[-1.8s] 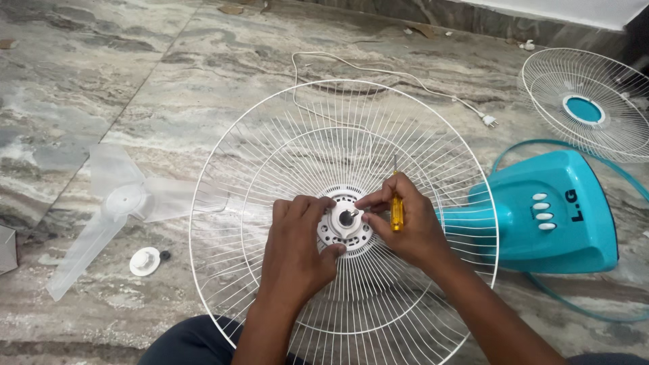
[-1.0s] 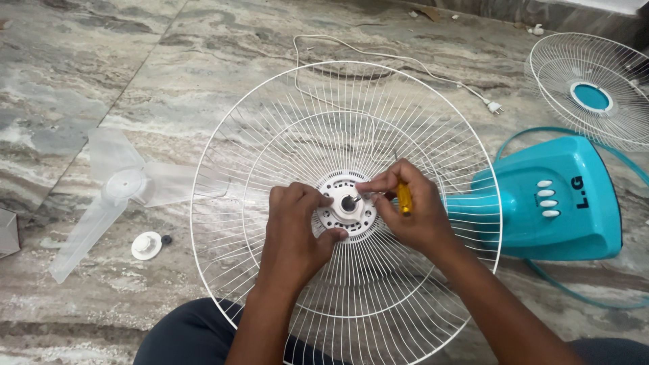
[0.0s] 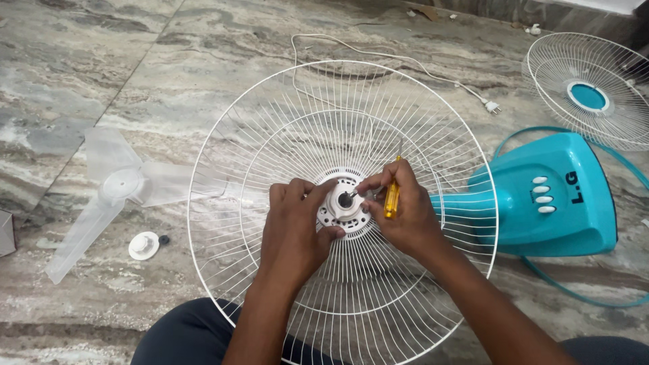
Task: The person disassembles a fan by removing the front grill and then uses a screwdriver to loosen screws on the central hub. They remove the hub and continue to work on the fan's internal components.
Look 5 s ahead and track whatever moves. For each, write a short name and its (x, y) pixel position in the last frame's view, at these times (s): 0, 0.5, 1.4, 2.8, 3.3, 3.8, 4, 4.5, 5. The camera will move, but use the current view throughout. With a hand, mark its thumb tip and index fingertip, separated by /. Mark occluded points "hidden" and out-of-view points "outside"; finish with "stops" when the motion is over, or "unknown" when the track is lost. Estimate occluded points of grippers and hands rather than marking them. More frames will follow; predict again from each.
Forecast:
yellow-handled screwdriver: (392, 190) (396, 191) (394, 192) (388, 195) (394, 191) (395, 187) (389, 188) (387, 191) (408, 175)
left hand: (343, 236)/(334, 182) (344, 239)/(329, 189) (344, 237)/(325, 179) (346, 235)/(329, 220) (346, 237)/(334, 183) (344, 235)/(326, 208) (343, 236)/(328, 211) (344, 239)/(328, 175) (344, 234)/(333, 185)
right hand: (364, 201)/(382, 183) (371, 204)/(386, 188) (361, 211)/(383, 186) (372, 212)/(378, 191) (370, 205)/(384, 184) (378, 202)/(385, 181) (362, 215)/(379, 182) (369, 210)/(375, 184) (389, 184)/(397, 139)

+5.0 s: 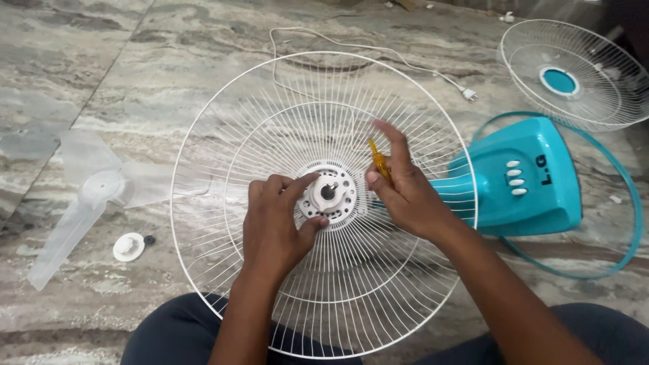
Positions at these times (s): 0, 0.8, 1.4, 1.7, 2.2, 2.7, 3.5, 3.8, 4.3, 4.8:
yellow-handled screwdriver: (378, 158) (493, 217) (450, 246) (435, 242) (444, 245) stops
left hand: (327, 224)/(314, 176) (326, 212)/(308, 177) (324, 214)/(304, 182) (324, 212)/(304, 179) (327, 208)/(305, 176) (331, 215)/(308, 180) (333, 219)/(310, 202) (334, 224)/(314, 216) (333, 220)/(310, 185) (340, 230)/(310, 173)
right hand: (369, 172)/(374, 128) (467, 197)/(472, 176) (439, 241)/(448, 240) (426, 239)/(437, 228) (457, 204)/(459, 193) (369, 177)/(370, 166) (348, 207)/(350, 170) (349, 203)/(353, 170) (349, 197)/(355, 171) (357, 203)/(355, 175)

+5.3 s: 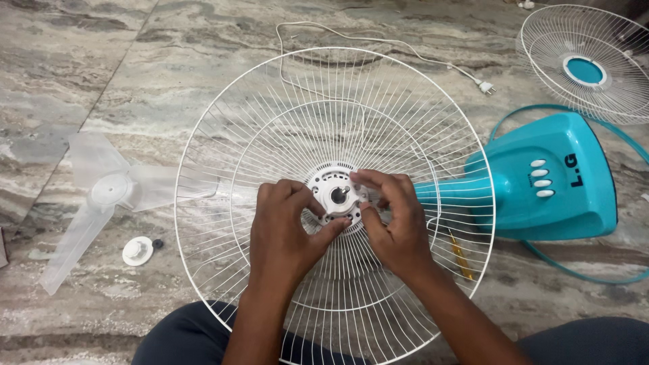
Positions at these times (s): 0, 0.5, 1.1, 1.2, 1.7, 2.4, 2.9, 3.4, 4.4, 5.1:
left hand: (347, 229)/(318, 217) (350, 227)/(314, 217) (352, 232)/(314, 199) (351, 236)/(319, 191) (353, 245)/(324, 181) (353, 244)/(319, 181) (352, 244)/(321, 184) (352, 242)/(319, 191) (348, 239)/(314, 198) (336, 213)/(327, 180)
right hand: (366, 205)/(362, 175) (373, 201)/(368, 175) (368, 203)/(364, 175) (366, 202)/(363, 176) (365, 204)/(361, 176) (366, 206)/(363, 176) (366, 206)/(361, 174) (367, 208)/(365, 170) (365, 207)/(363, 173) (348, 219)/(349, 176)

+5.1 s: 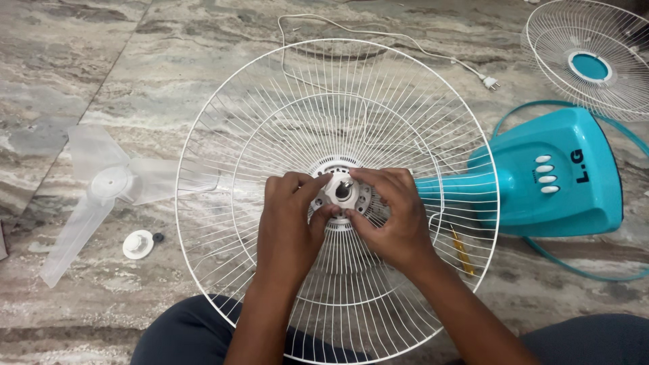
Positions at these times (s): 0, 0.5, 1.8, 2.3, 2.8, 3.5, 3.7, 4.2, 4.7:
white plastic ring nut: (342, 190) (342, 189) (343, 176) (337, 172) (254, 178) (102, 198) (57, 232) (113, 257) (123, 256)
left hand: (338, 208)/(329, 175) (336, 201)/(329, 174) (337, 187)/(328, 169) (329, 185)/(320, 163) (258, 191)/(239, 163) (116, 209)/(91, 193) (64, 242)/(43, 236) (115, 262)/(103, 259) (146, 254)/(130, 230)
right hand: (351, 214)/(351, 171) (352, 212)/(350, 169) (359, 196)/(358, 165) (359, 197)/(358, 163) (336, 230)/(333, 191) (329, 244)/(320, 216) (328, 246)/(319, 218) (324, 242)/(316, 217) (324, 246)/(317, 222)

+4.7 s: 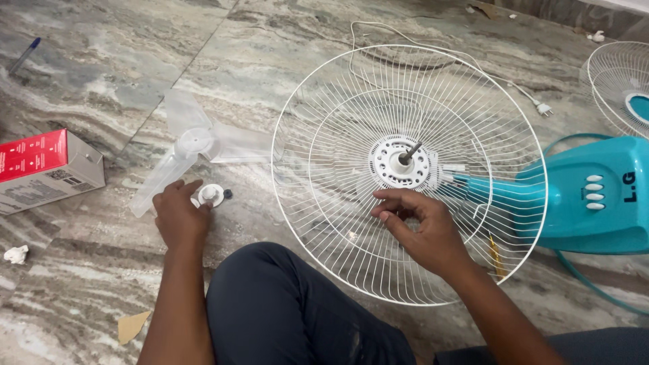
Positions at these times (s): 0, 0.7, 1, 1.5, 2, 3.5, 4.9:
left hand: (208, 207)/(199, 184) (197, 193)/(182, 177) (202, 186)/(185, 173) (332, 125)/(327, 118) (392, 184)/(379, 147) (282, 158)/(254, 137) (268, 146)/(273, 142)
right hand: (380, 218)/(376, 197) (381, 214)/(373, 199) (381, 216)/(375, 201) (377, 221)/(369, 206) (436, 184)/(435, 163) (507, 177)/(548, 149) (529, 181)/(540, 157)

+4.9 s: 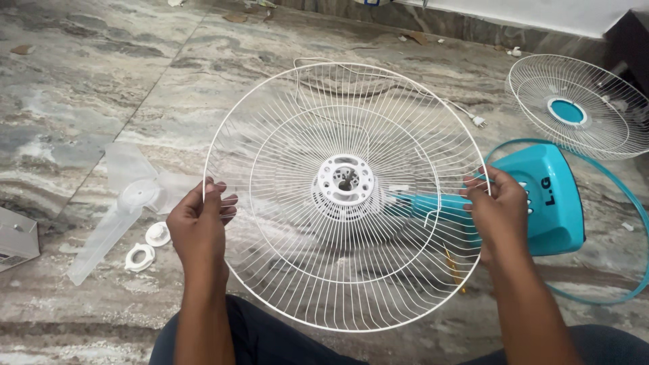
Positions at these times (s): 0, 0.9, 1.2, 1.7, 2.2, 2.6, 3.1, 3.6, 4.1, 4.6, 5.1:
yellow-handled screwdriver: (453, 267) (453, 267) (453, 267) (453, 267) (453, 267) (453, 267) (453, 267) (453, 267) (453, 267) (453, 267) (422, 295)
white wire rear fan grill: (346, 181) (354, 159) (338, 123) (316, 119) (240, 66) (234, 95) (227, 112) (235, 110) stops
left hand: (213, 186)/(219, 181) (224, 207)/(245, 185) (218, 197)/(232, 173) (239, 200)/(240, 194) (234, 161)/(221, 153) (232, 162)/(216, 161) (231, 169)/(218, 170) (239, 163)/(251, 180) (275, 167)/(275, 177) (359, 217)/(342, 177) (358, 242)/(318, 169)
right hand: (471, 192)/(478, 167) (516, 161)/(492, 154) (505, 160)/(460, 151) (425, 184)/(433, 155) (363, 216)/(373, 175) (344, 225)/(353, 182) (342, 225)/(349, 186) (339, 226)/(347, 184) (341, 225)/(348, 183) (429, 260)/(436, 259) (409, 275)/(413, 274)

